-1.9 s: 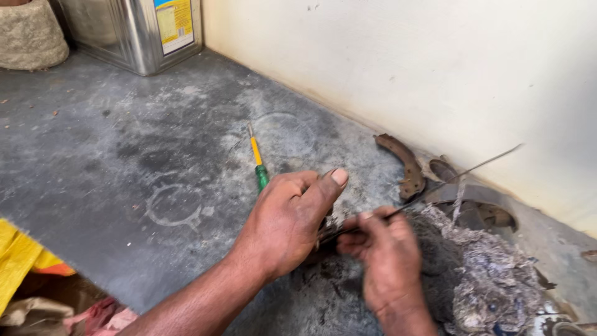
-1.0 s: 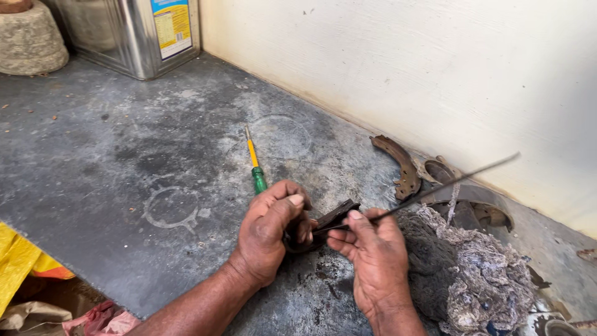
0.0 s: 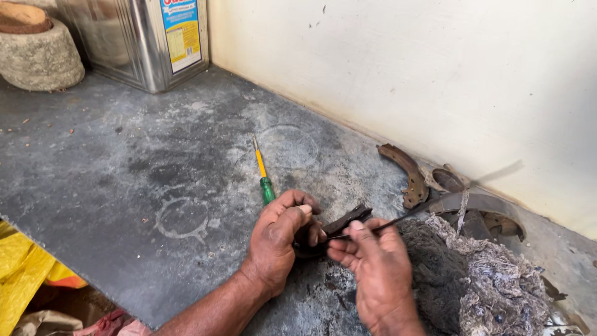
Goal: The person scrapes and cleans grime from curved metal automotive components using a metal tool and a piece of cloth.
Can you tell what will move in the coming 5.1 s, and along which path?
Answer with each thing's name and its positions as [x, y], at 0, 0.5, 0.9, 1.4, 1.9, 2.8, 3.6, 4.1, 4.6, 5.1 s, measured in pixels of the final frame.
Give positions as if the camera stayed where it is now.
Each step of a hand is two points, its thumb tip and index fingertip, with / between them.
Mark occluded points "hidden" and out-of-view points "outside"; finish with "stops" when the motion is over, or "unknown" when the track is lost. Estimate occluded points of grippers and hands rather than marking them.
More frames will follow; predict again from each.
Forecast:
hacksaw blade: [424, 206] [436, 204] [437, 207] [428, 199] [477, 211] [426, 201] [419, 204] [415, 197] [415, 198] [412, 202]
right hand: [357, 224]/[361, 227] [366, 218]/[366, 221] [369, 215]/[369, 219] [357, 219]/[358, 220] [397, 219]/[404, 203] [367, 226]/[371, 216] [364, 220]/[365, 216] [357, 220]/[359, 218] [358, 225]/[360, 220] [358, 226]/[361, 222]

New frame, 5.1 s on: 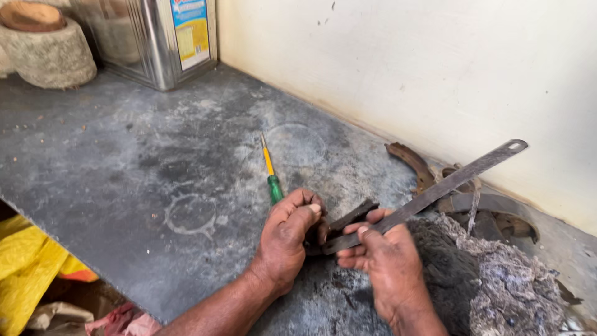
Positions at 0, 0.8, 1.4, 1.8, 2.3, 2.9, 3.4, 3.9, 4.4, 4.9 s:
dark curved brake shoe: [332, 233] [336, 230] [335, 231] [335, 228] [334, 231] [333, 231] [338, 230] [338, 224] [342, 223] [342, 222]
hacksaw blade: [422, 201] [435, 201] [413, 208] [413, 203] [431, 192] [442, 191] [427, 206] [419, 212] [421, 212] [410, 215]

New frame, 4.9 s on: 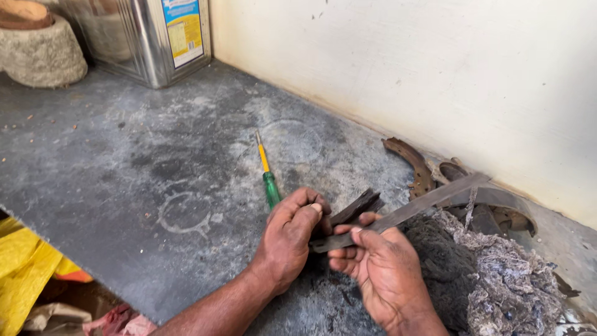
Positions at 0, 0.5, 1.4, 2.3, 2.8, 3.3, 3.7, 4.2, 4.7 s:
dark curved brake shoe: [338, 220] [336, 221] [343, 218] [344, 217] [345, 217] [346, 217] [343, 219] [340, 225] [322, 209]
hacksaw blade: [406, 213] [427, 198] [424, 213] [410, 213] [406, 213] [412, 213] [428, 199] [428, 179] [477, 202]
left hand: [317, 207]/[326, 214] [317, 206]/[326, 214] [325, 216]/[330, 212] [325, 214]/[330, 207] [325, 214]/[331, 207] [326, 214]/[332, 210] [336, 228]/[328, 222] [355, 204]/[343, 182] [334, 183]/[325, 160]
right hand: [360, 229]/[361, 221] [369, 223]/[373, 217] [366, 229]/[368, 221] [364, 229]/[365, 220] [362, 227]/[361, 220] [371, 225]/[371, 218] [372, 224]/[373, 216] [357, 223]/[357, 215] [399, 215]/[400, 201]

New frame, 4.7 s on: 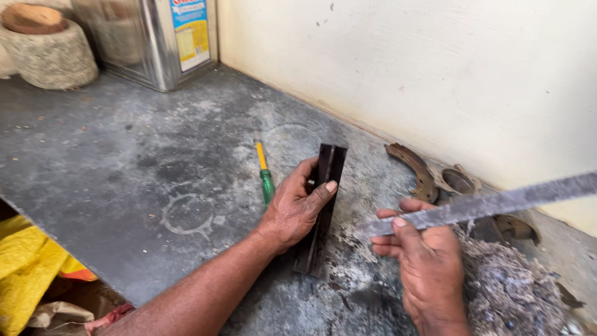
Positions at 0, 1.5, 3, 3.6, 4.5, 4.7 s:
dark curved brake shoe: [323, 211] [314, 214] [301, 214] stops
hacksaw blade: [480, 206] [424, 194] [416, 185] [420, 188] [416, 188] [394, 183]
left hand: [334, 185]/[326, 162] [317, 167]/[322, 165] [315, 166]/[305, 164] [316, 167]/[305, 164] [308, 161]/[300, 159] [311, 163]/[299, 160]
right hand: [400, 219]/[402, 204] [349, 225]/[349, 218] [329, 235]/[328, 222] [326, 241]/[320, 234] [337, 234]/[340, 221] [331, 237]/[331, 231]

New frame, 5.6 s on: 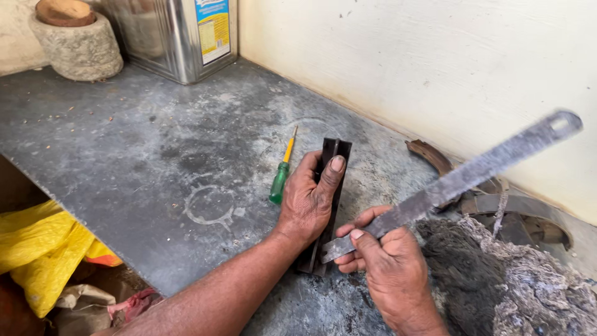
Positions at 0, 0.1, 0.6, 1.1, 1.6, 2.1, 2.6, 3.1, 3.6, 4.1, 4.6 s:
dark curved brake shoe: [330, 209] [329, 211] [330, 212] [328, 210] [330, 211] [330, 211] [331, 209] [323, 214] [315, 225] [309, 229] [313, 219]
hacksaw blade: [440, 192] [450, 190] [462, 198] [464, 195] [446, 183] [447, 182] [459, 187] [484, 189] [509, 211] [470, 227] [484, 231]
left hand: [343, 160]/[333, 159] [343, 161]/[334, 159] [349, 165]/[335, 159] [348, 163]/[334, 158] [349, 162]/[334, 159] [350, 164]/[337, 164] [345, 160]/[332, 161] [341, 163]/[329, 156] [349, 160]/[328, 143] [345, 157]/[336, 144] [330, 154]/[316, 144]
right hand: [357, 229]/[358, 221] [360, 227]/[361, 220] [351, 240]/[345, 237] [354, 241]/[348, 240] [355, 238]/[350, 237] [354, 239]/[350, 237] [370, 232]/[370, 227] [380, 226]/[379, 217] [404, 223]/[403, 215] [353, 254]/[345, 251] [379, 236]/[381, 221]

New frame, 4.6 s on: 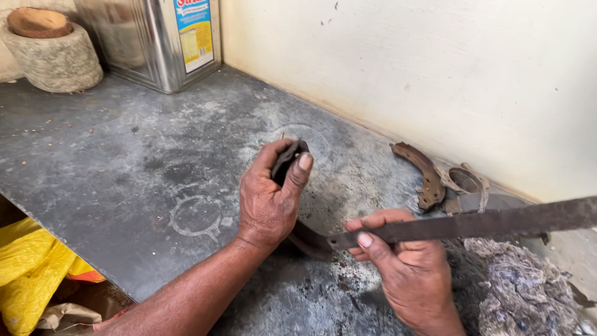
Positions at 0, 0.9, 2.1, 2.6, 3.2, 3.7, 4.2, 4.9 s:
hacksaw blade: [462, 226] [428, 258] [429, 263] [442, 255] [420, 255] [448, 264] [472, 252] [460, 245]
left hand: [310, 157]/[297, 147] [320, 180]/[304, 154] stops
right hand: [363, 236]/[365, 220] [344, 251]/[340, 242] [330, 253]/[326, 242] [349, 262]/[342, 252] [361, 260]/[354, 251] [351, 252]/[345, 243] [349, 252]/[344, 243] [348, 254]/[343, 249]

